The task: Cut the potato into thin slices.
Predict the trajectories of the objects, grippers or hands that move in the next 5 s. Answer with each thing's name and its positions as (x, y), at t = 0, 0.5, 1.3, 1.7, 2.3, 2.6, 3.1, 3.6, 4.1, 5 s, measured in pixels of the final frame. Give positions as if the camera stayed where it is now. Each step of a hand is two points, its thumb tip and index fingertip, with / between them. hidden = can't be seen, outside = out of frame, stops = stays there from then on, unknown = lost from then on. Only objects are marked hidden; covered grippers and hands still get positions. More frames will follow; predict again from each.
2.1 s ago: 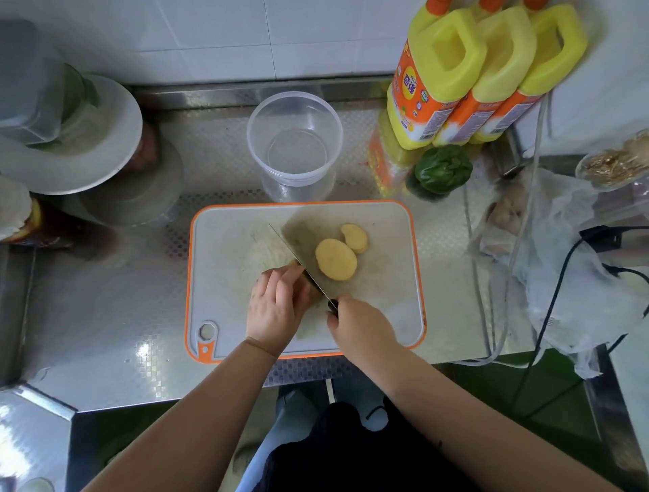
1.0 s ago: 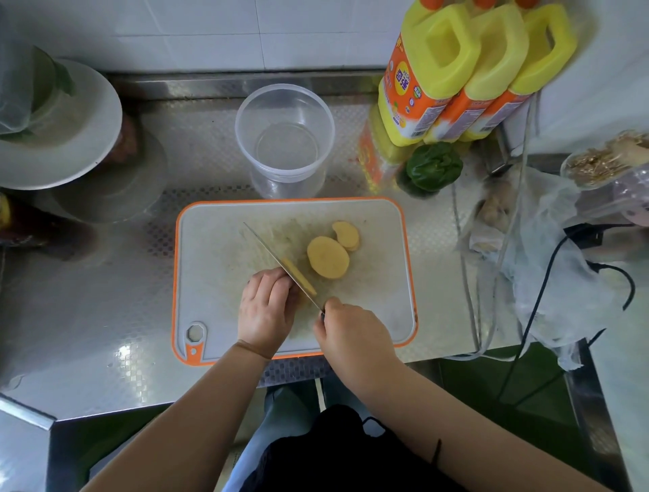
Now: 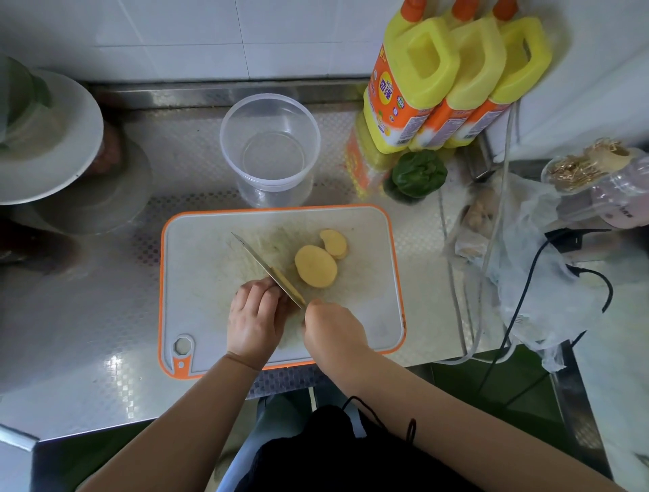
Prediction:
black-handled kitchen knife: (286, 289) (294, 293) (307, 305) (306, 306) (300, 285) (298, 286) (287, 296) (285, 299) (281, 293) (289, 291)
round potato slice: hidden (294, 288) (302, 277) (319, 260) stops
left hand: (282, 289)/(279, 287) (282, 289)/(281, 284) (285, 288)/(288, 277) (285, 288)/(287, 277) (281, 291)/(274, 290) (286, 293)/(279, 293) (278, 293)/(278, 290) (280, 294)/(279, 291) (280, 293)/(277, 291) (279, 291)/(286, 279)
right hand: (311, 314)/(312, 308) (318, 316)/(318, 313) (321, 275)/(325, 283) (337, 256)/(342, 266) (309, 317)/(312, 304) (310, 308)/(315, 311) (310, 339)/(316, 341) (309, 326)/(309, 328) (312, 318)/(307, 312) (296, 317)/(310, 313)

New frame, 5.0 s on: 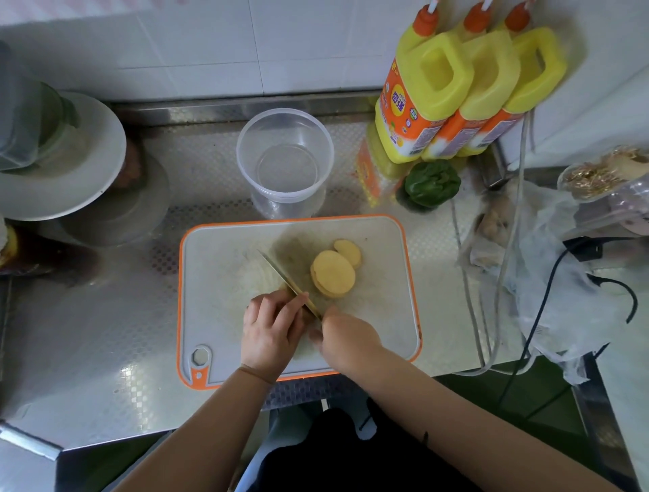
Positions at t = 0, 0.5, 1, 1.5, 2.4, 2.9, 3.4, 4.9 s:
black-handled kitchen knife: (304, 301) (316, 316) (316, 313) (304, 302) (304, 314) (300, 312) (299, 306) (319, 324)
round potato slice: hidden (305, 292) (336, 269) (335, 269) (335, 269) (335, 269) (335, 269) hidden
left hand: (296, 302)/(302, 290) (293, 304)/(301, 289) (295, 302)/(303, 288) (295, 302)/(290, 296) (290, 305)/(291, 301) (290, 305)/(291, 302) (291, 302)/(293, 300) (294, 303)/(299, 292)
right hand: (312, 327)/(326, 324) (318, 296)/(323, 293) (349, 269)/(358, 278) (323, 329)/(324, 315) (322, 331)/(325, 334) (322, 333)/(325, 335) (324, 330)/(325, 328) (351, 269)/(352, 274)

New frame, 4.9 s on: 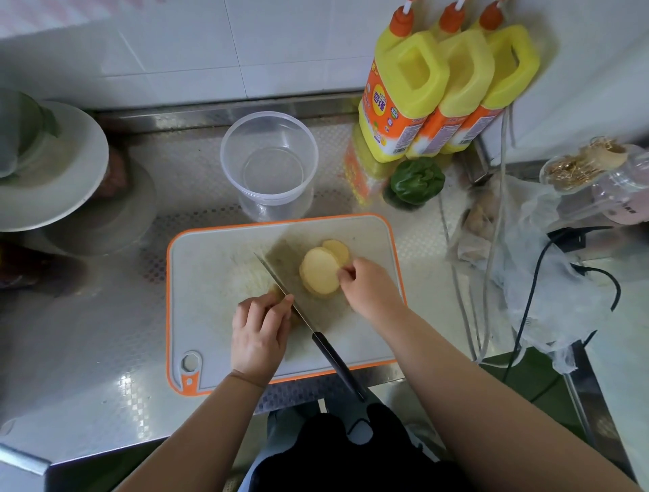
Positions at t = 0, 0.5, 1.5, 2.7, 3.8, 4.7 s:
black-handled kitchen knife: (308, 325) (297, 306) (284, 311) (290, 305) (303, 320) (297, 301)
round potato slice: hidden hidden hidden hidden (314, 278) (325, 266)
left hand: (282, 304)/(287, 293) (285, 305)/(278, 303) (279, 307)/(281, 303) (279, 307)/(281, 304) (278, 307)/(287, 289) (278, 310)/(275, 308)
right hand: (338, 269)/(340, 274) (312, 335)/(313, 321) (313, 399)/(314, 373) (313, 333)/(310, 330) (332, 278)/(334, 279) (308, 321)/(317, 328)

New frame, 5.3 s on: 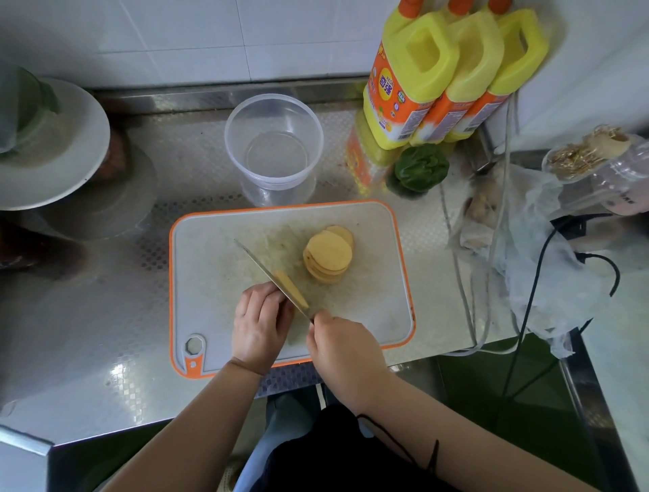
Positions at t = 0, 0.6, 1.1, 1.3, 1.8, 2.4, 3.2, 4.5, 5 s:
black-handled kitchen knife: (292, 299) (287, 295) (286, 293) (291, 292) (306, 306) (304, 306) (302, 285) stops
peeled potato: (287, 297) (285, 296) (284, 296) (282, 296) (284, 294) (281, 296) (279, 299) (300, 291) (300, 288)
round potato slice: hidden hidden hidden (294, 286) (294, 286) (326, 254) (333, 248) stops
left hand: (285, 295)/(284, 289) (285, 292)/(283, 287) (283, 291)/(283, 288) (284, 292)/(285, 289) (286, 291)/(288, 280) (283, 290)/(285, 281) (284, 307)/(269, 299) (302, 286)/(298, 281) (301, 285)/(297, 280)
right hand: (316, 348)/(325, 344) (312, 369)/(316, 347) (316, 314)/(316, 308) (319, 315)/(320, 301) (310, 296)/(324, 305) (347, 246)/(349, 249) (312, 305)/(322, 300) (340, 350)/(342, 336) (334, 352)/(337, 335)

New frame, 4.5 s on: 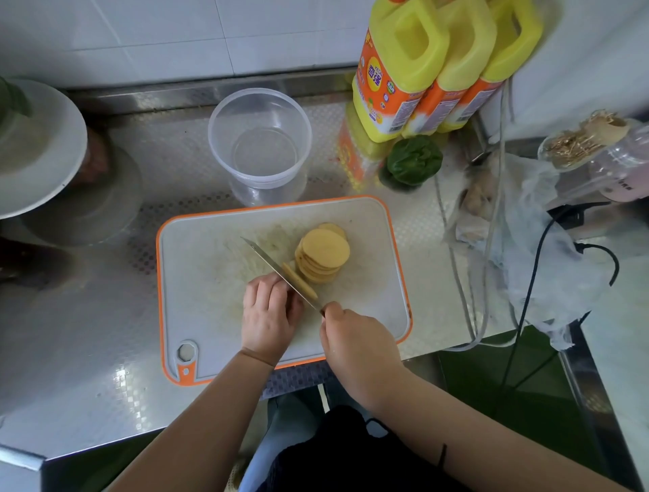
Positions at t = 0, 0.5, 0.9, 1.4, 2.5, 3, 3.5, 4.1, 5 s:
black-handled kitchen knife: (300, 292) (298, 289) (300, 283) (291, 291) (311, 301) (311, 299) (304, 291) (297, 303) (291, 295)
round potato slice: hidden hidden hidden hidden (303, 280) (325, 244) stops
left hand: (295, 287)/(291, 282) (294, 287)/(289, 281) (295, 284)/(290, 280) (288, 292)/(286, 292) (289, 292)/(295, 274) (291, 292)/(295, 274) (296, 296)/(290, 296) (288, 298)/(288, 290) (288, 297)/(283, 289)
right hand: (335, 351)/(337, 338) (330, 353)/(332, 337) (325, 304)/(324, 303) (325, 314)/(321, 306) (314, 282)/(319, 286) (350, 241)/(355, 245) (315, 319)/(322, 306) (316, 326)/(323, 328) (321, 315)/(320, 312)

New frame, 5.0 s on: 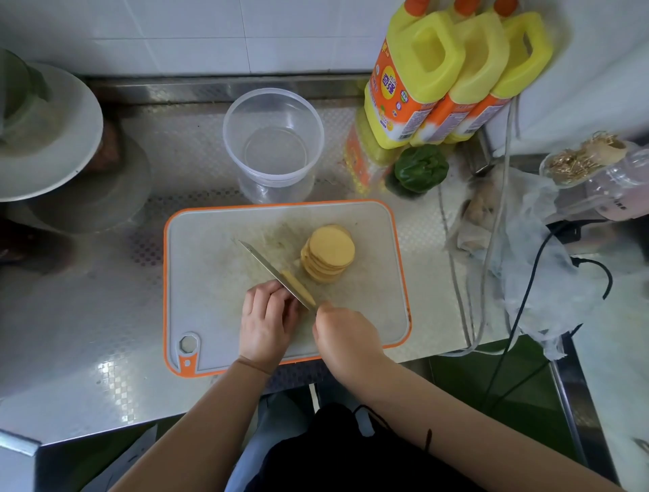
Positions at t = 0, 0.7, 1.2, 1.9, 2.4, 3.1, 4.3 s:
black-handled kitchen knife: (296, 293) (306, 296) (314, 303) (313, 303) (304, 289) (296, 303) (297, 295)
round potato slice: hidden hidden (310, 286) (329, 247) stops
left hand: (293, 295)/(289, 287) (290, 292)/(295, 276) (292, 290)/(296, 272) (292, 290)/(296, 273) (300, 292)/(296, 286) (288, 296)/(286, 289) (291, 294)/(289, 290)
right hand: (325, 315)/(324, 312) (320, 314)/(323, 308) (315, 291)/(317, 281) (349, 248)/(349, 254) (317, 313)/(320, 302) (324, 355)/(330, 349) (320, 320)/(320, 314)

